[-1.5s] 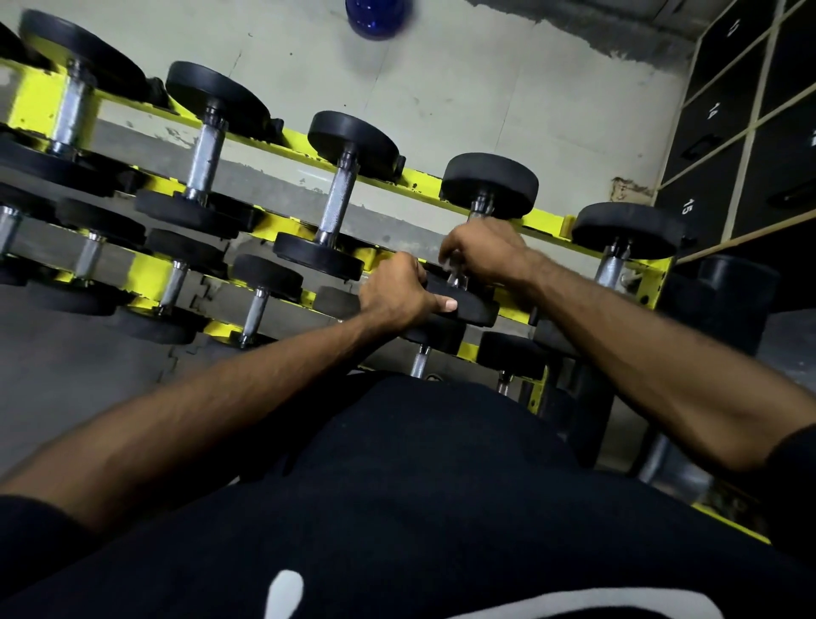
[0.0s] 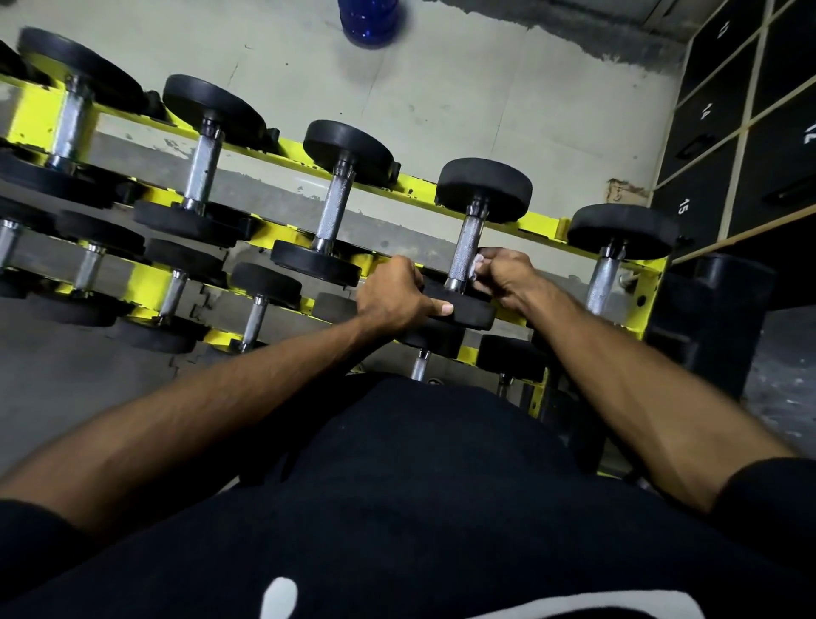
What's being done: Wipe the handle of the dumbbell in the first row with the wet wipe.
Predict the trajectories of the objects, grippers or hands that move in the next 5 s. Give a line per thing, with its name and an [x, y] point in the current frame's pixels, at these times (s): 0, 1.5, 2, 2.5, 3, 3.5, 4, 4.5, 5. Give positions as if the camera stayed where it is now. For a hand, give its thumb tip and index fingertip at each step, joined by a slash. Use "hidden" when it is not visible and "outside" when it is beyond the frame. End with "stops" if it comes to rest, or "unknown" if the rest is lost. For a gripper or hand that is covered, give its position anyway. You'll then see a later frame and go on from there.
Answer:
white wet wipe: [478, 265] [475, 258] [486, 237] [477, 267] [485, 237] [485, 241] [484, 244] [484, 248] [473, 216]
left hand: [456, 305]/[422, 294] [459, 305]/[421, 293] [457, 306]/[420, 295] [429, 302]/[433, 285] [428, 297]/[434, 284] stops
right hand: [479, 276]/[471, 259] [472, 260]/[476, 252] [482, 253]/[488, 234] [480, 273]/[477, 258] [480, 242]/[489, 235] [466, 244]/[450, 236] [455, 260]/[453, 257] [486, 233]/[478, 227] [470, 217]/[471, 215]

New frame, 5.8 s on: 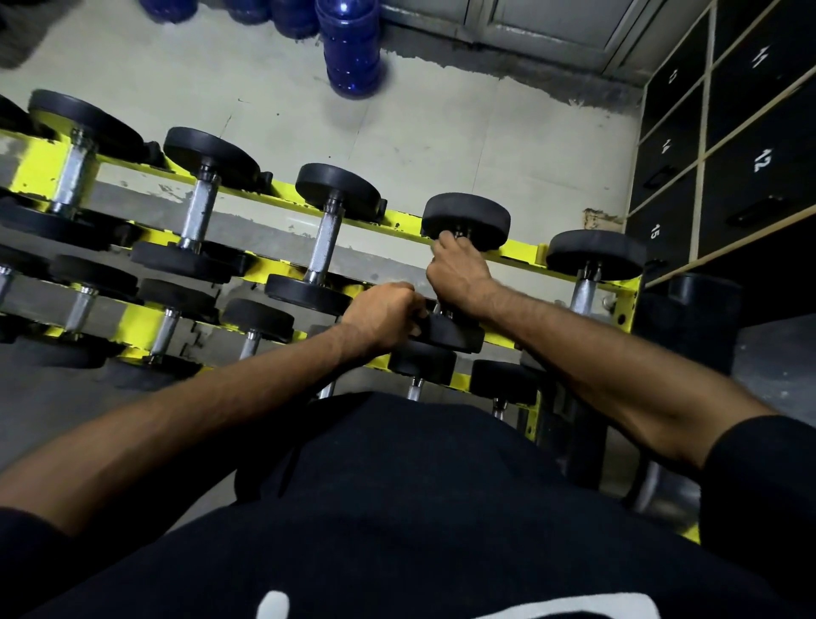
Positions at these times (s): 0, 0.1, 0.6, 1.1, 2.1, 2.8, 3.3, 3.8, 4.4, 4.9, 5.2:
white wet wipe: hidden hidden hidden [443, 281] [467, 270] [466, 270] [465, 269] [475, 272] [455, 282] [437, 289] [443, 251]
right hand: [440, 271]/[441, 266] [437, 277]/[436, 273] [464, 271]/[463, 259] [448, 284]/[446, 279] [463, 270]/[471, 264] [444, 279]/[441, 273] [458, 274]/[465, 268] [469, 263]/[470, 255] [444, 266]/[442, 262] [449, 304]/[443, 302] [453, 260]/[451, 256]

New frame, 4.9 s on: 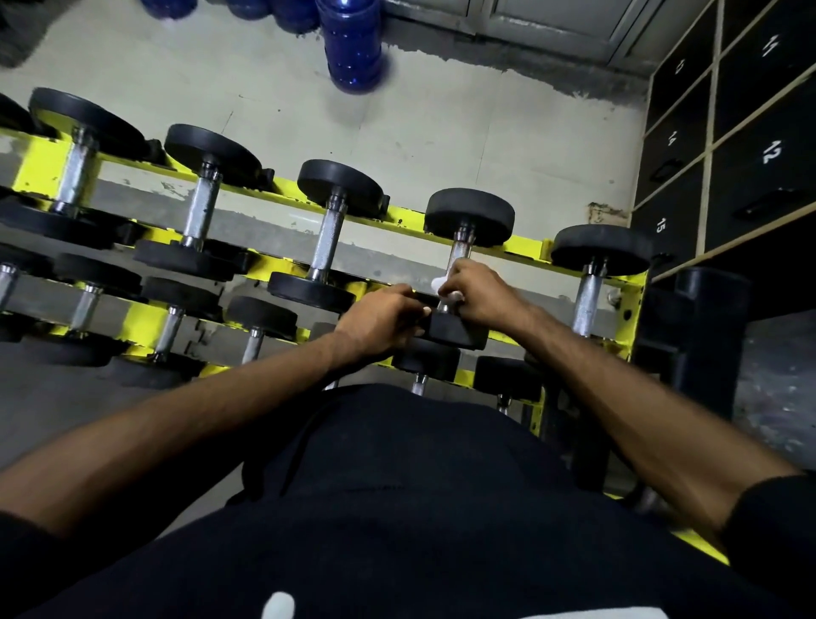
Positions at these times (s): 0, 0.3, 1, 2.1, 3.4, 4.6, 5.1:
white wet wipe: [441, 286] [447, 247] [431, 288] [424, 304] [483, 304] [522, 355] [527, 380]
left hand: [421, 328]/[424, 313] [422, 327]/[424, 314] [420, 327]/[423, 313] [419, 329]/[424, 316] [444, 321]/[433, 305] [480, 359]/[491, 366] [511, 384]/[510, 372]
right hand: [453, 301]/[447, 299] [457, 256]/[455, 252] [442, 282]/[441, 280] [442, 301]/[433, 298] [479, 309]/[478, 299] [536, 346]/[556, 351] [562, 364]/[552, 364]

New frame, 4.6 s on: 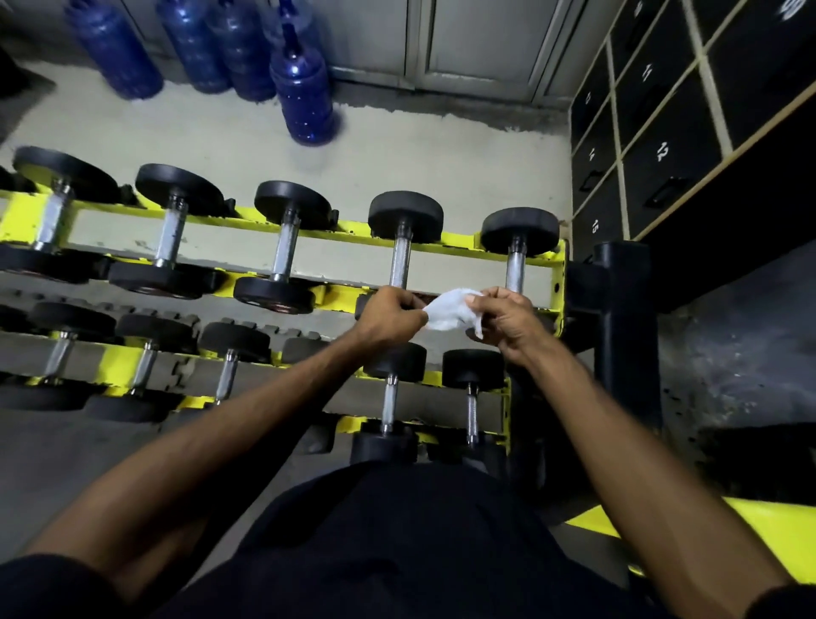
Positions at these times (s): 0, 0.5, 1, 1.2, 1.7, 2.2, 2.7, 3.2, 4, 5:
white wet wipe: [453, 311] [458, 330] [503, 332] [533, 320] [559, 307] [538, 295] [532, 278] [508, 300] [526, 304] [526, 308]
left hand: [418, 320]/[428, 324] [442, 331]/[442, 324] [493, 332]/[479, 318] [514, 320]/[497, 315] [552, 299]/[554, 299] [541, 298]/[535, 292] [506, 310]/[505, 296] [505, 331]/[506, 318] [505, 327]/[501, 322] [514, 327]/[504, 320]
right hand: [464, 304]/[479, 303] [484, 311]/[481, 318] [518, 318]/[510, 312] [544, 305]/[530, 305] [557, 282]/[541, 296] [536, 291]/[529, 286] [530, 281]/[533, 276] [506, 308]/[506, 300] [528, 314]/[526, 306] [530, 311]/[517, 313]

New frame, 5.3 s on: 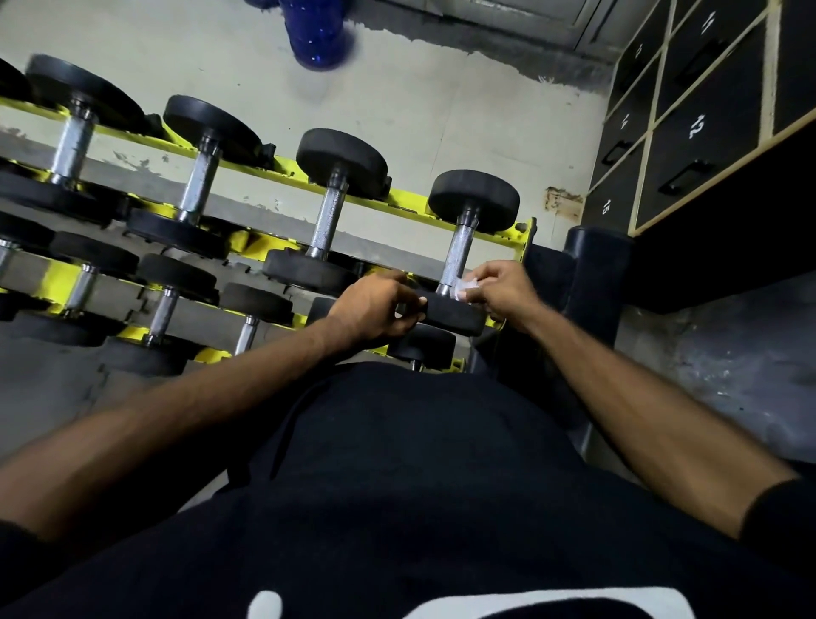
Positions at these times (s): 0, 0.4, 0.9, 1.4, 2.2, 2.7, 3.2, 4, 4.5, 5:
white wet wipe: [464, 287] [434, 269] [431, 286] [465, 261] [471, 263] [464, 291] [453, 251] [452, 260] [466, 288] [476, 251]
right hand: [463, 299]/[467, 288] [434, 273]/[429, 266] [438, 282]/[430, 278] [462, 266]/[457, 255] [470, 263]/[471, 255] [470, 295]/[462, 288] [454, 259]/[450, 248] [451, 259]/[450, 254] [465, 291]/[464, 282] [476, 250]/[475, 238]

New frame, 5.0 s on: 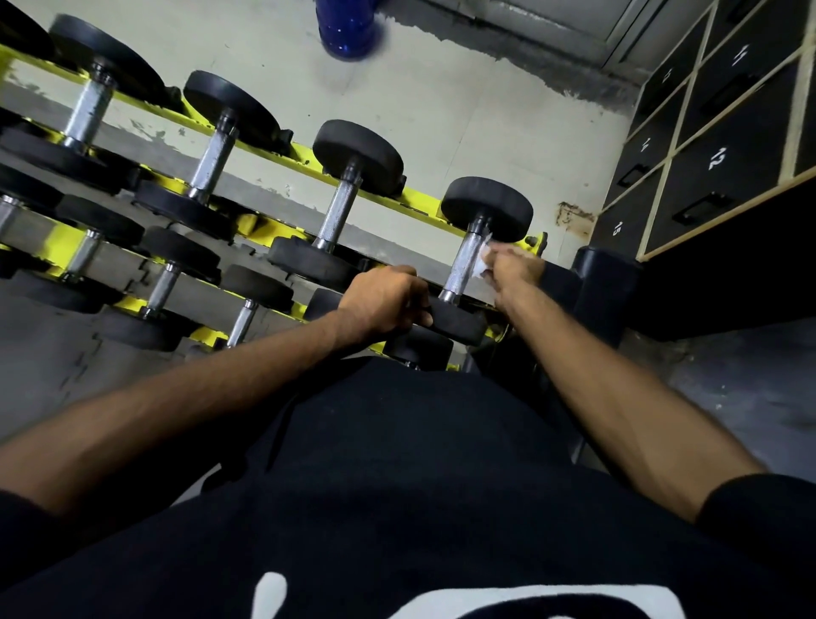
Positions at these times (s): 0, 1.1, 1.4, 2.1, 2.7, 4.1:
white wet wipe: [483, 260] [467, 247] [480, 268] [480, 223] hidden [470, 284]
right hand: [484, 260]/[484, 247] [467, 254]/[465, 249] [481, 252]/[478, 248] [485, 250]/[480, 224] [445, 259]/[440, 258] [471, 285]/[479, 277]

